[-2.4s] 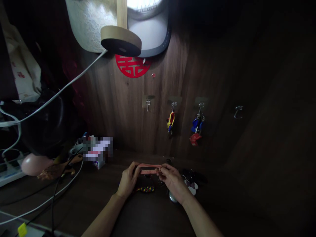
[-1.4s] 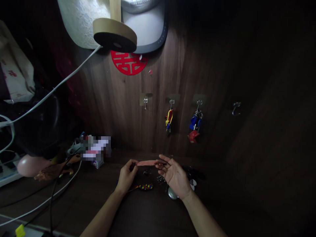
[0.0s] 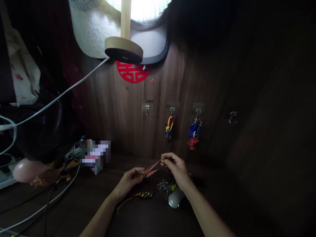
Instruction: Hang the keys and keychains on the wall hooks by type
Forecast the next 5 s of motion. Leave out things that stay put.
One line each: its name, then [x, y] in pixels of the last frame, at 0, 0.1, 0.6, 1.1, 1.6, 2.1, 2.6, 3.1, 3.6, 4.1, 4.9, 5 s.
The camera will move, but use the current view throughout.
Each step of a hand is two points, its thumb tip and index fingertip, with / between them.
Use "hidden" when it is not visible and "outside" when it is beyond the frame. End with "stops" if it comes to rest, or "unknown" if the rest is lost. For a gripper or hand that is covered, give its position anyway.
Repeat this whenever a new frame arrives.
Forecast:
pink strap keychain: [151, 170] [153, 168] [170, 131] [171, 127] stops
multicolored braided keychain: [144, 195] [144, 195] [144, 195] [144, 195] [144, 195] [144, 195] [144, 195] [143, 192] [149, 178] [162, 181] [166, 181] [166, 181]
left hand: [145, 179]/[145, 171] [146, 179]/[146, 172] [144, 177]/[145, 172] [144, 175]/[144, 171] [143, 174]/[143, 171] [143, 176]/[143, 171] [140, 172]/[140, 169] [138, 170]/[137, 169] [142, 174]/[146, 174] [149, 179]/[149, 181] [143, 173]/[146, 169] [143, 173]/[145, 169]
right hand: [163, 159]/[162, 156] [162, 154]/[160, 152] [172, 121]/[169, 116] [173, 115]/[170, 110] [172, 127]/[174, 120] [170, 152]/[170, 146] [158, 179]/[152, 178] [150, 194]/[147, 190] [155, 180]/[152, 175] [162, 170]/[161, 168] [162, 168]/[162, 164] [161, 168]/[161, 165]

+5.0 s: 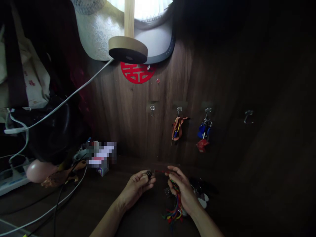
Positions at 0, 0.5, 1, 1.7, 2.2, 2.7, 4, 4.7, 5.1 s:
multicolored braided keychain: [174, 187] [173, 188] [176, 184] [187, 140] [188, 123] [186, 137] [180, 136] stops
left hand: [149, 178]/[151, 173] [148, 178]/[146, 169] [145, 174]/[145, 167] [152, 178]/[150, 176] [152, 177]/[150, 175] [153, 178]/[151, 175] [158, 185]/[157, 183] [182, 184]/[185, 177] [169, 182]/[177, 179]
right hand: [169, 173]/[169, 169] [168, 176]/[167, 168] [170, 176]/[170, 172] [179, 132]/[177, 126] [187, 115]/[186, 108] [185, 130]/[186, 128] [201, 188]/[197, 184] [215, 187]/[209, 187] [214, 187]/[207, 188]

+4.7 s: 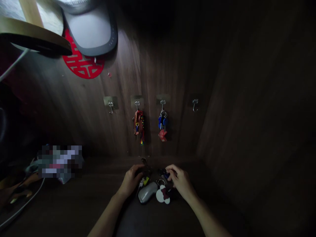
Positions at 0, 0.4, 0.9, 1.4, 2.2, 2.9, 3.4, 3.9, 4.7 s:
key with yellow tag: [146, 180] [146, 180] [140, 175] [133, 169] [118, 155] [107, 116] [113, 120] stops
left hand: [142, 173]/[146, 166] [130, 174]/[138, 170] [148, 178]/[150, 177] [133, 163]/[133, 166] [116, 149]/[115, 146] [107, 114]/[105, 112] [113, 120]/[110, 115] [119, 143]/[117, 139] [144, 167]/[145, 162]

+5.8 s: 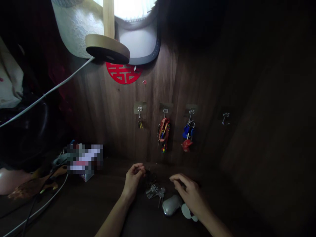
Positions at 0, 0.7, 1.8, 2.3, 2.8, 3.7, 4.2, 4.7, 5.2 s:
small dark key set: [147, 172] [154, 172] [155, 175] [146, 169] [141, 161] [139, 122] stops
left hand: [145, 169]/[142, 166] [148, 169]/[146, 166] [152, 175]/[152, 176] [144, 165]/[145, 166] [140, 156]/[140, 154] [140, 121]/[138, 117] [140, 139]/[137, 136] [144, 173]/[144, 170] [147, 188]/[149, 188]
right hand: [175, 180]/[170, 181] [158, 171]/[157, 172] [158, 172]/[158, 173] [160, 170]/[159, 172] [161, 170]/[159, 173] [161, 171]/[159, 174] [161, 171]/[159, 173] [162, 171]/[160, 172] [164, 170]/[162, 172]

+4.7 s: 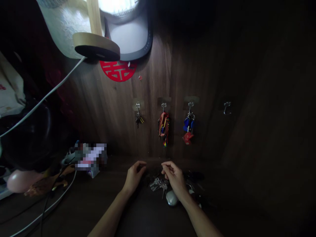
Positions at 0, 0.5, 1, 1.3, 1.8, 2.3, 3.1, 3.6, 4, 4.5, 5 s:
brass keys on ring: [150, 179] [151, 178] [152, 176] [152, 176] [154, 172] [152, 170] [154, 173] [148, 171] [141, 168] [135, 136] [137, 118]
dull metal keys on ring: [145, 181] [144, 181] [143, 181] [140, 180] [134, 178] stops
left hand: [146, 167]/[147, 165] [150, 181]/[152, 181] [141, 171]/[140, 177] [150, 175]/[152, 172] [152, 176]/[154, 169] [151, 172]/[152, 168] [152, 174]/[154, 173] [147, 168]/[149, 171] [141, 162]/[141, 165] [135, 131]/[135, 134] [135, 114]/[135, 115]
right hand: [163, 164]/[162, 166] [166, 163]/[164, 165] [160, 175]/[155, 169] [161, 175]/[155, 171] [158, 170]/[156, 167] [154, 173]/[153, 168] [156, 170]/[155, 173] [160, 166]/[157, 169] stops

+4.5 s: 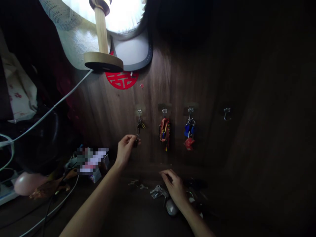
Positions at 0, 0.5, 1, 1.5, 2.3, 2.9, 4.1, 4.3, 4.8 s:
brass keys on ring: [136, 141] [138, 124] stops
dull metal keys on ring: [137, 184] [137, 184] [137, 184] [137, 184] [137, 184] [137, 184] [146, 185] stops
left hand: [137, 136]/[136, 139] [136, 120]/[137, 121] [139, 123]/[138, 124] [140, 144]/[138, 141] [131, 174]/[132, 173] [138, 185]/[141, 184] [147, 181]/[146, 182] [147, 182]/[147, 184] [149, 184]/[148, 185]
right hand: [162, 172]/[160, 175] [162, 173]/[159, 176] [163, 173]/[160, 176] [163, 173]/[160, 177] [162, 174]/[159, 176] [163, 173]/[160, 175] [153, 186]/[150, 178] [152, 186]/[149, 180] [152, 186]/[149, 183]

